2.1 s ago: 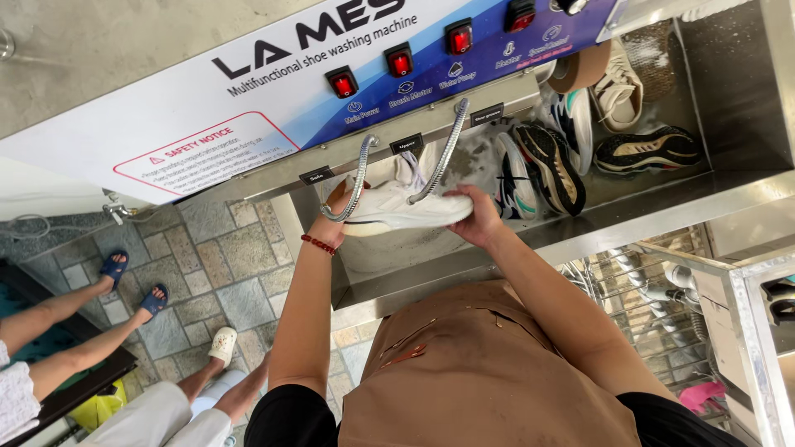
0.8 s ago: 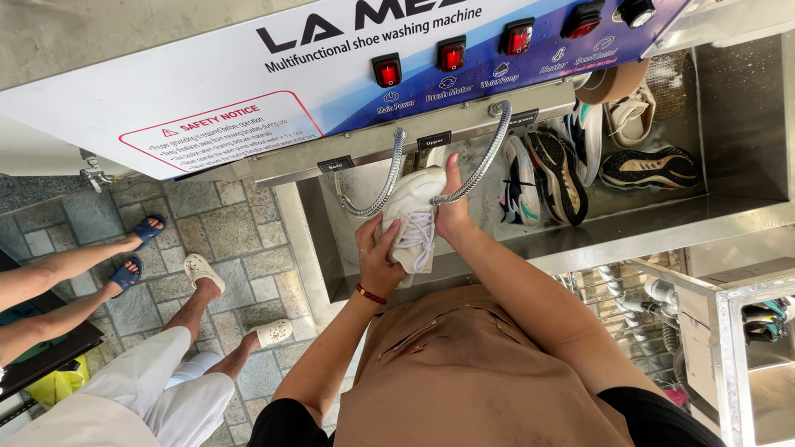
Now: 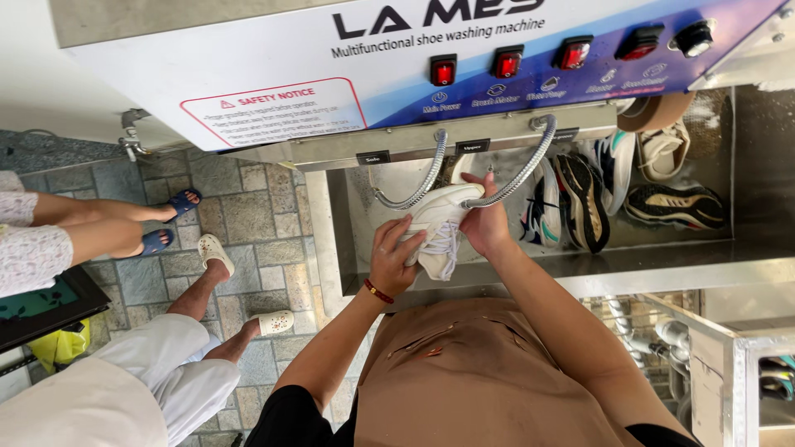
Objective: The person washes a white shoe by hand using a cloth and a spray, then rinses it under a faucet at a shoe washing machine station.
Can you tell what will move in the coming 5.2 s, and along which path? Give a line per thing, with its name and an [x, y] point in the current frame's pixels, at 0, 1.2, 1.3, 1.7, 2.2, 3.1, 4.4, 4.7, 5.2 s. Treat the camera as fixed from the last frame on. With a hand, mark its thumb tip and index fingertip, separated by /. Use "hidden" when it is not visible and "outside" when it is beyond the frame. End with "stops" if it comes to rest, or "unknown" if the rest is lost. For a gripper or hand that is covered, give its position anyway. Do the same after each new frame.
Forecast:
white sneaker with lavender laces: [440, 227] [448, 219] [453, 218] [458, 225] [463, 228] [456, 220] [477, 193] [449, 193] [439, 197]
left hand: [415, 251]/[425, 233] [449, 192]/[450, 173] [450, 194]/[457, 168] [453, 190]/[462, 165] [442, 192]/[452, 160] [431, 175]/[438, 165] [457, 154]/[467, 160] [444, 168]/[439, 159] [425, 171]/[430, 170]
right hand: [490, 176]/[457, 177] [451, 216]/[472, 179] [455, 215]/[472, 190] [468, 214]/[474, 198] [466, 215]/[469, 205] [469, 185]/[469, 179] [482, 221]/[493, 214] [478, 181]/[474, 180] [464, 172]/[463, 175]

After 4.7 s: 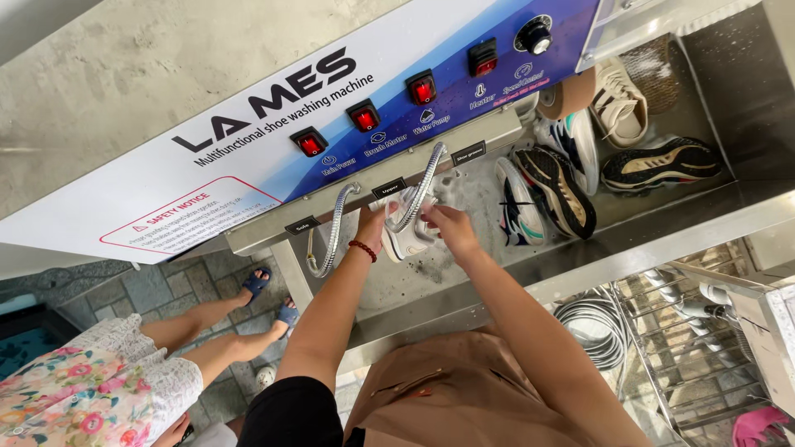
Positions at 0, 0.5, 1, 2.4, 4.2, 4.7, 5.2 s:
white sneaker with lavender laces: [407, 228] [403, 233] [396, 223] [454, 246] [399, 223] hidden hidden
left hand: [395, 207]/[391, 198] [384, 211]/[392, 208] [364, 197]/[369, 197] [444, 259]/[449, 241] [365, 202]/[381, 194] [365, 180]/[383, 175] [364, 175]/[382, 169]
right hand: [428, 210]/[428, 209] [415, 205]/[416, 207] [410, 192]/[389, 191] [505, 243]/[478, 242] [421, 174]/[398, 175] [432, 159]/[399, 160] [431, 157]/[403, 153]

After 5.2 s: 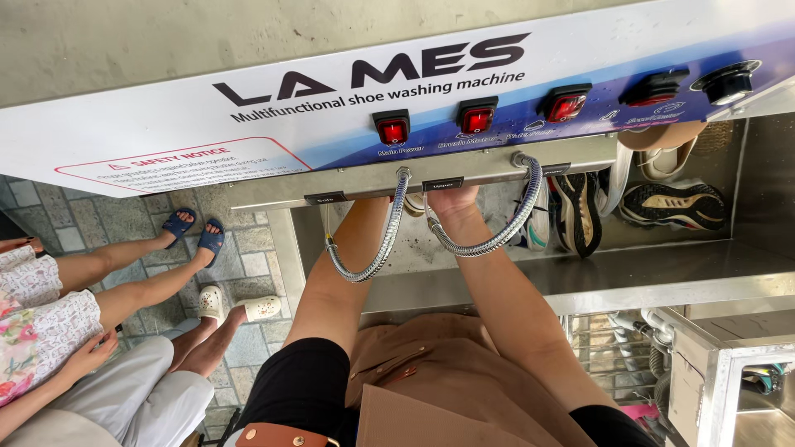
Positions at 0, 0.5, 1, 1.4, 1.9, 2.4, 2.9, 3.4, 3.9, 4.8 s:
white sneaker with lavender laces: hidden hidden [412, 206] [412, 211] [414, 211] [416, 210] [453, 254] [488, 303] [536, 316] [584, 390]
left hand: [382, 133]/[403, 132] [381, 138]/[402, 138] [381, 142]/[402, 143] [374, 143]/[395, 143] [382, 153]/[404, 153] [387, 161]/[411, 161] [410, 249]/[433, 236] [472, 343]/[491, 310] [526, 352]/[539, 314] [539, 367]/[558, 341]
right hand: [480, 151]/[448, 134] [481, 146]/[448, 130] [485, 159]/[443, 151] [481, 156]/[442, 136] [484, 164]/[432, 158] [470, 171]/[435, 171] [494, 266]/[483, 260] [562, 294]/[540, 286] [621, 364]/[616, 309] outside/[649, 419]

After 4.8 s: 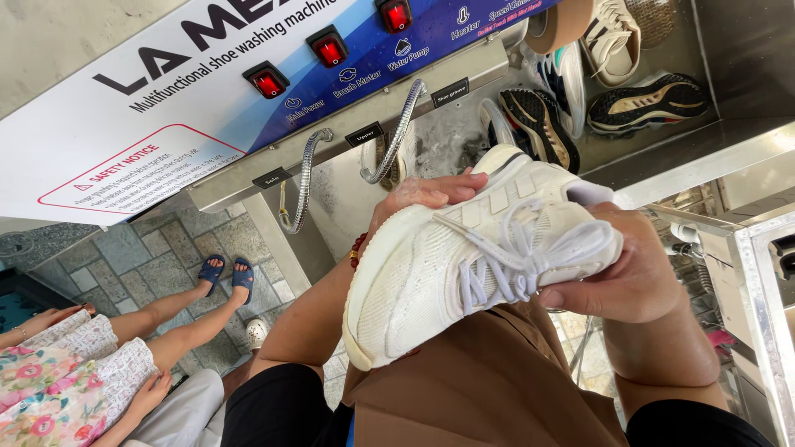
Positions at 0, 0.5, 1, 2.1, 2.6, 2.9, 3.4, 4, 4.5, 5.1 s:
white sneaker with lavender laces: [478, 248] [455, 203] [404, 202] outside outside outside outside outside outside outside
left hand: [442, 243]/[442, 210] [433, 235]/[414, 162] [370, 186]/[365, 174] outside outside outside outside outside outside outside
right hand: [552, 304]/[538, 255] [489, 203]/[483, 195] [531, 183]/[543, 198] outside outside outside outside outside outside outside

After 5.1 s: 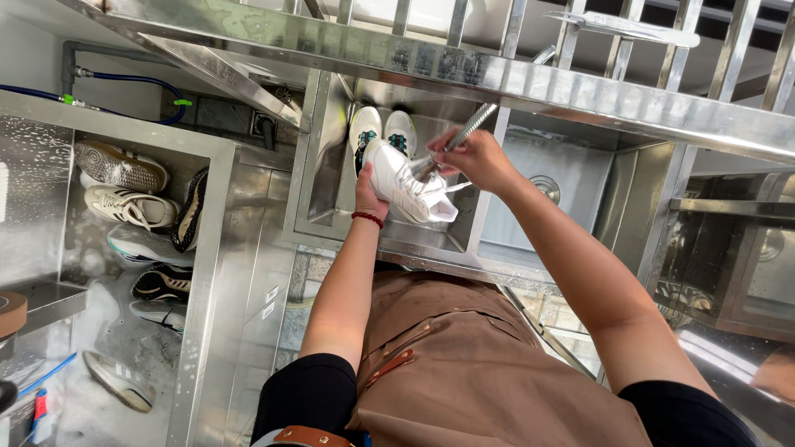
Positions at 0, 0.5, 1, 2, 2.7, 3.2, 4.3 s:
white sneaker with lavender laces: [409, 185] [400, 161] [376, 174] [416, 189] [419, 188] [398, 164] [382, 181]
flexible chrome faucet with spray head: [456, 139] [470, 149] stops
left hand: [368, 164]/[380, 152] [387, 154]/[379, 119] [381, 146]/[361, 120] [408, 181]/[406, 174] [415, 174]/[415, 167] [423, 171]/[390, 125] [373, 196]/[371, 174]
right hand: [440, 154]/[437, 149] [459, 194]/[461, 175] [418, 192]/[406, 190] [485, 176]/[492, 165] [527, 90]/[531, 78] [547, 66]/[543, 60] [416, 246]/[418, 228]

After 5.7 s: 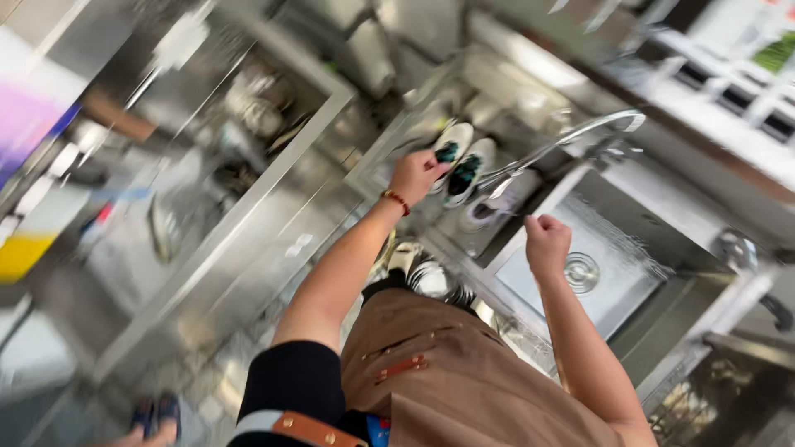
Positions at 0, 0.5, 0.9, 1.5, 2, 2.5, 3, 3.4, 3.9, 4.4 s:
soapy white sneaker with dark sole: [163, 227] [163, 227] [163, 227] [163, 227] [163, 227] [163, 227] [162, 234] [156, 250] [158, 260] [175, 263]
left hand: [443, 166]/[433, 171] [239, 241]/[236, 234] [51, 275]/[93, 245] outside [77, 261]/[83, 248] [125, 266]/[131, 260] [164, 232]/[157, 232] [146, 251]/[162, 255] [172, 264]/[163, 254] [167, 275]/[168, 262]
right hand: [523, 220]/[529, 236] [425, 222]/[437, 216] [210, 203]/[220, 195] [115, 260]/[123, 245] outside outside [104, 280]/[112, 272] [125, 274]/[128, 274] [152, 281]/[163, 266] [172, 284]/[197, 258]

